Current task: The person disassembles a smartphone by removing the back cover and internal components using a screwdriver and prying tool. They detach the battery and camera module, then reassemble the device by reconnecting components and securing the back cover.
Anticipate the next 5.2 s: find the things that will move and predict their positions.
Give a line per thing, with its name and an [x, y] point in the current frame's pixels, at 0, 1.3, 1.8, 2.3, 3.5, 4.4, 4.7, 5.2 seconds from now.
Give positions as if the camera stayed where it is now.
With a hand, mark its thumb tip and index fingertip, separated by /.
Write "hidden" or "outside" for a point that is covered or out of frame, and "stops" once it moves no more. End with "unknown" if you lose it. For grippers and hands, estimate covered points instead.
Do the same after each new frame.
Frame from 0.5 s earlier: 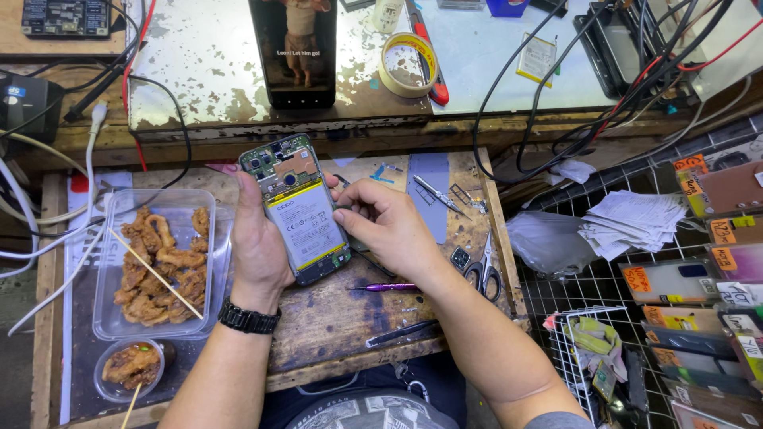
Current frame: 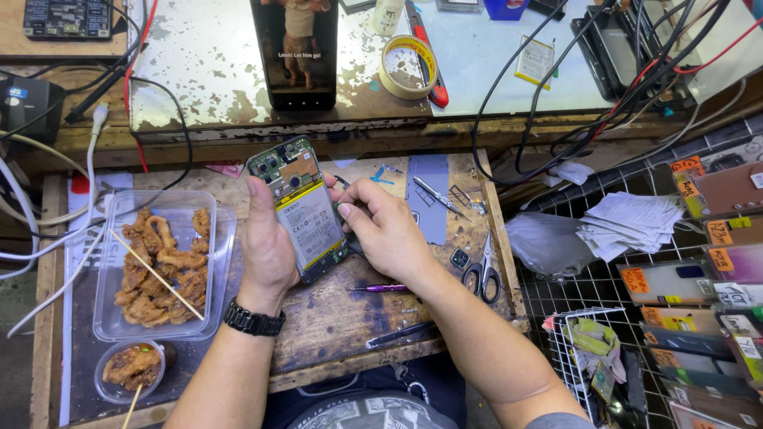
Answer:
opened smartphone body: [298, 209] [292, 209] [335, 200] [354, 219] [341, 224] [331, 255] stops
silver phone battery with yellow edges: [310, 226] [304, 224] [355, 205] [363, 216] hidden [337, 246] stops
left hand: [245, 182]/[321, 176] [227, 180]/[307, 166] [249, 232]/[345, 162] [252, 214]/[374, 179] [333, 207]/[339, 184] [329, 216]/[363, 210] stops
right hand: [344, 208]/[342, 204] [341, 204]/[342, 205] [380, 179]/[383, 179] [381, 177]/[384, 174] [349, 218]/[356, 228] [335, 246]/[347, 260] [337, 245]/[344, 257] [339, 249]/[351, 259]

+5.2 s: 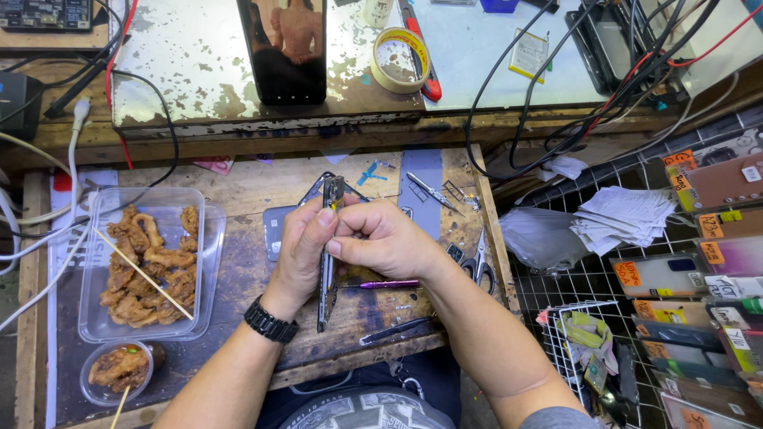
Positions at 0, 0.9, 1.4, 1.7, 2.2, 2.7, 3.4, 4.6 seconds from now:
opened smartphone body: [327, 251] [331, 249] [329, 253] [329, 252] [325, 254] [326, 253] [326, 254] [306, 238]
silver phone battery with yellow edges: [331, 242] [334, 242] [334, 243] [333, 243] [332, 244] [333, 245] [333, 246] [345, 219]
left hand: [325, 214]/[355, 204] [339, 215]/[362, 199] [334, 223]/[362, 210] [334, 226]/[362, 209] [332, 230]/[359, 205] [332, 231]/[358, 206] [331, 232]/[359, 208] [287, 208]/[330, 184]
right hand: [333, 245]/[346, 255] [337, 238]/[332, 242] [334, 250]/[333, 251] [334, 252]/[335, 254] [332, 254]/[343, 257] [333, 254]/[348, 259] [335, 255]/[347, 261] [360, 209]/[351, 189]

